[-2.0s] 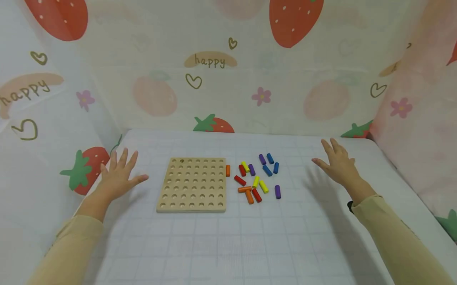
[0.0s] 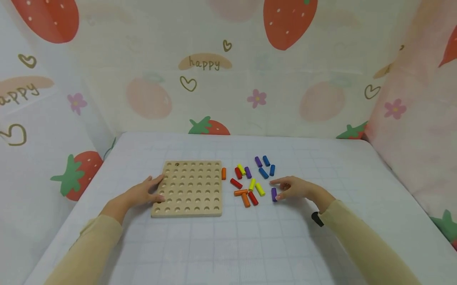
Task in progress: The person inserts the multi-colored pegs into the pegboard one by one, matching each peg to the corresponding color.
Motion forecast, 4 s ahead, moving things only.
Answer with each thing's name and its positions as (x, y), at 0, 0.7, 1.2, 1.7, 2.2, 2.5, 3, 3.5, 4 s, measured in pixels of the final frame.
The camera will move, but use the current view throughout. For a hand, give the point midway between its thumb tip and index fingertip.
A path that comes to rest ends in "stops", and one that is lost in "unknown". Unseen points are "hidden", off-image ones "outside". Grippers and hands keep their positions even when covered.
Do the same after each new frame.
purple peg: (274, 194) (273, 193) (272, 191) (268, 180) (257, 172) (252, 170) (243, 161) (232, 158) (224, 159)
right hand: (266, 187) (265, 190) (266, 183) (261, 173) (254, 166) (249, 163) (241, 156) (230, 154) (223, 154)

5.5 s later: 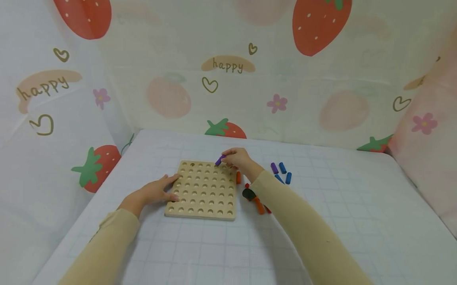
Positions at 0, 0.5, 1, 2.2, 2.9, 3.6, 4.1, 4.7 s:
right hand: (219, 157) (217, 158) (216, 160) (244, 150) (265, 156) (269, 161) (264, 163) (261, 167)

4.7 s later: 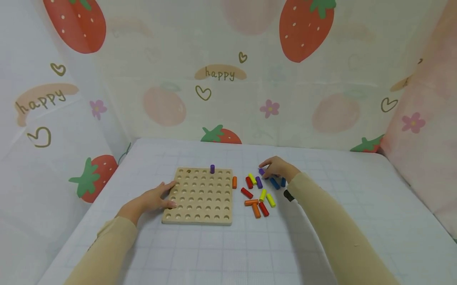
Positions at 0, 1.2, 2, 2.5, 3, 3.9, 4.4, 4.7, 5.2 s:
purple peg: (263, 172) (263, 163) (252, 163) (245, 163) (235, 163) (225, 166) (222, 167) stops
right hand: (257, 170) (256, 160) (247, 160) (240, 159) (231, 159) (222, 161) (219, 163) stops

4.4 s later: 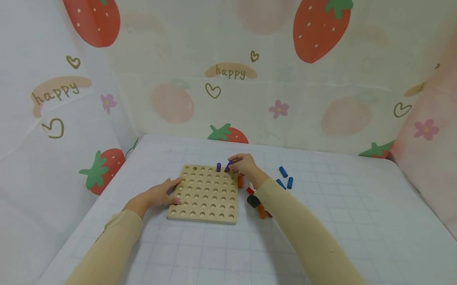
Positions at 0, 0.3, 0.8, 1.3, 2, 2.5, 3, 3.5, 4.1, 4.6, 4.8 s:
right hand: (226, 162) (225, 163) (225, 162) (225, 162) (244, 155) (254, 157) (259, 165) (261, 173) (260, 178) stops

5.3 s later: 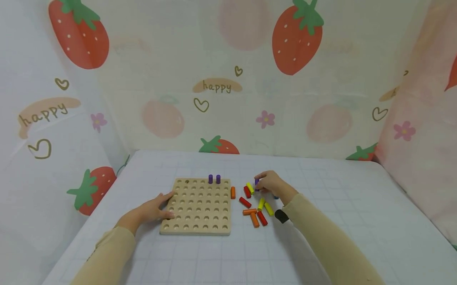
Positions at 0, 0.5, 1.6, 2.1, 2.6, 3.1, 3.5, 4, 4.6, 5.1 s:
purple peg: (257, 184) (243, 177) (228, 177) stops
right hand: (250, 181) (238, 172) (224, 172) (223, 174) (224, 175) (243, 166) (260, 167) (275, 176) (279, 185) (276, 186)

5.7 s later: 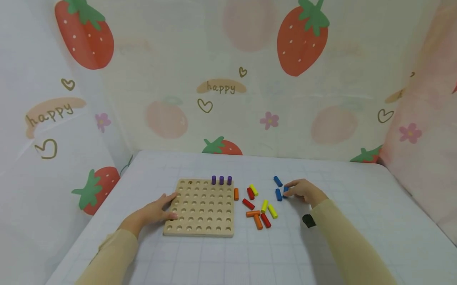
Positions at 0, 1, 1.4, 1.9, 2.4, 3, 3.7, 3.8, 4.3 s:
blue peg: (286, 192) (281, 185) (270, 182) (258, 181) (244, 181) (232, 181) (223, 184) (221, 185) (216, 186)
right hand: (278, 188) (274, 180) (264, 177) (254, 175) (241, 175) (231, 177) (220, 180) (220, 180) (215, 180)

